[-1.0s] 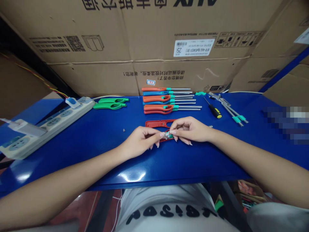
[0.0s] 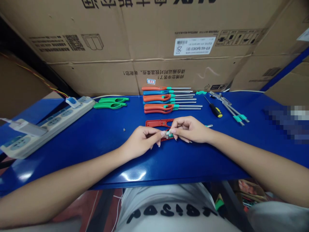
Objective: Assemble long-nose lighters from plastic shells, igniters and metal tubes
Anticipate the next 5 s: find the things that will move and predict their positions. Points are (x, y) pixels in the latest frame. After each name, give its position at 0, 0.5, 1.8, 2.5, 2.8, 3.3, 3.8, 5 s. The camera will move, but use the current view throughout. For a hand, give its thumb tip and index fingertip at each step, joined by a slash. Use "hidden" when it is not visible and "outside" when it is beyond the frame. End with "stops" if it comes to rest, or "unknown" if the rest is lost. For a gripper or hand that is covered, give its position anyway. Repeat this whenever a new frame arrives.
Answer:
left hand: (166, 133)/(163, 144) (167, 133)/(163, 144) (167, 134)/(165, 145) (162, 138)/(160, 140) (162, 139)/(161, 139) (161, 142)/(163, 140) (160, 141)/(163, 140) (158, 140)/(159, 138)
right hand: (169, 133)/(172, 133) (168, 133)/(172, 134) (165, 132)/(172, 134) (168, 124)/(169, 130) (168, 124)/(170, 130) (168, 125)/(169, 130) (168, 125)/(170, 130) (171, 118)/(174, 121)

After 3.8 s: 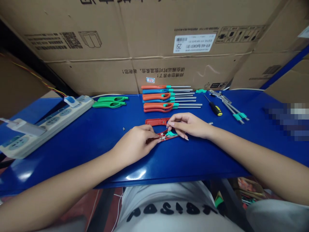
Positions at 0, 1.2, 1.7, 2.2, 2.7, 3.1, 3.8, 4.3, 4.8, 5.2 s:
left hand: (159, 140)/(163, 139) (157, 139)/(159, 137) (159, 141)/(168, 137) (157, 142)/(174, 137) (158, 142)/(172, 138) (154, 142)/(171, 138) (153, 142)/(171, 137) (152, 141)/(171, 137) (153, 139)/(170, 137) (160, 135)/(167, 129)
right hand: (168, 124)/(170, 128) (171, 117)/(174, 119) (181, 135)/(180, 133) (180, 135)/(179, 136) (180, 134)/(179, 135) (179, 134)/(178, 136) (183, 133)/(178, 133) (183, 135)/(186, 133) (179, 129)/(179, 126) (179, 122)/(179, 122)

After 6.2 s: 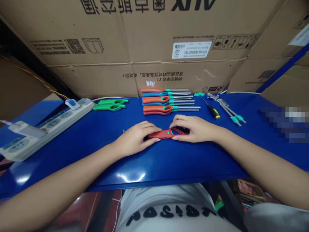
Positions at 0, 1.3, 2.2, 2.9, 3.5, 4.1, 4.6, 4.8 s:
red long-nose lighter body: (167, 137) (166, 136) (166, 131) (163, 132) (163, 131) (163, 132) (163, 131) (163, 134)
left hand: (160, 140)/(163, 132) (157, 139)/(160, 133) (157, 134)/(159, 131) (161, 138)/(158, 137) (159, 138)/(161, 127) (161, 140)/(164, 133) (158, 137)/(158, 135) (159, 138)/(159, 135)
right hand: (175, 139)/(170, 130) (173, 141)/(169, 130) (174, 136)/(175, 134) (168, 135)/(167, 132) (174, 129)/(169, 125) (173, 132)/(171, 132) (171, 132)/(171, 130) (172, 132)/(172, 133)

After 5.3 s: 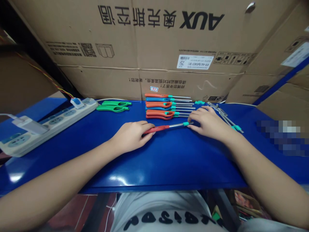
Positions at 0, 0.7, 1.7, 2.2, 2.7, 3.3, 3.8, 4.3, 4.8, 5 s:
red long-nose lighter body: (160, 129) (162, 134) (165, 143) (167, 139) (173, 141) (173, 148) (170, 145) (170, 145) (174, 143) (176, 143)
black and yellow screwdriver: (212, 118) (212, 118) (212, 118) (212, 118) (211, 116) (165, 124) (148, 124) (151, 122) (181, 104) (183, 107)
small screw: (125, 133) (125, 133) (125, 133) (125, 133) (125, 133) (125, 133) (125, 133) (126, 133) (152, 113) (156, 123)
left hand: (152, 133)/(155, 129) (156, 139)/(160, 134) (161, 147)/(157, 151) (160, 146)/(165, 132) (160, 145)/(165, 136) (165, 155)/(171, 145) (165, 153)/(169, 144) (164, 153)/(168, 144) (167, 149)/(169, 138) (165, 140)/(166, 128)
right hand: (188, 126)/(190, 124) (175, 136)/(174, 134) (177, 140)/(176, 142) (182, 139)/(183, 139) (209, 120)/(215, 122) (171, 126)/(168, 122) (150, 123)/(153, 125) (153, 119)/(159, 124) (190, 93)/(189, 101) (191, 96)/(187, 103)

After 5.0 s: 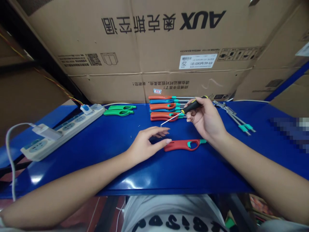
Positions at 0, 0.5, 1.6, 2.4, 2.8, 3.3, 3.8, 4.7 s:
red long-nose lighter body: (182, 145) (182, 145) (182, 145) (181, 145) (181, 145) (179, 145) (179, 145) (177, 149)
black and yellow screwdriver: (187, 109) (186, 112) (186, 117) (185, 117) (181, 119) (179, 120) (179, 121) (175, 124)
small screw: (161, 126) (160, 133) (166, 135) (169, 140) (169, 145) hidden hidden hidden
left hand: (171, 142)/(171, 130) (165, 134)/(165, 133) (168, 139)/(167, 136) (170, 146)/(171, 145) (173, 148)/(174, 148) (171, 152)/(173, 140) (170, 151)/(174, 142) (174, 155)/(174, 148)
right hand: (195, 96)/(192, 103) (190, 99)/(189, 108) (186, 108)/(187, 111) (180, 126)/(182, 97) (173, 133)/(180, 102) (173, 131)/(178, 104) (172, 132)/(176, 105) (167, 138)/(165, 110)

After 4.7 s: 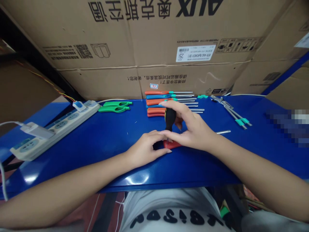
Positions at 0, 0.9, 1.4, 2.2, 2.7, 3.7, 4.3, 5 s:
red long-nose lighter body: (174, 144) (179, 142) stops
black and yellow screwdriver: (170, 119) (180, 122) (176, 121) (178, 122) (174, 118) (174, 121) (182, 125) (171, 121)
right hand: (163, 134)/(161, 105) (170, 125)/(168, 111) (178, 117)/(166, 103) (177, 116)/(170, 105) (182, 111)/(164, 100) (170, 124)/(164, 113) (170, 132)/(168, 118) (170, 121)/(160, 107)

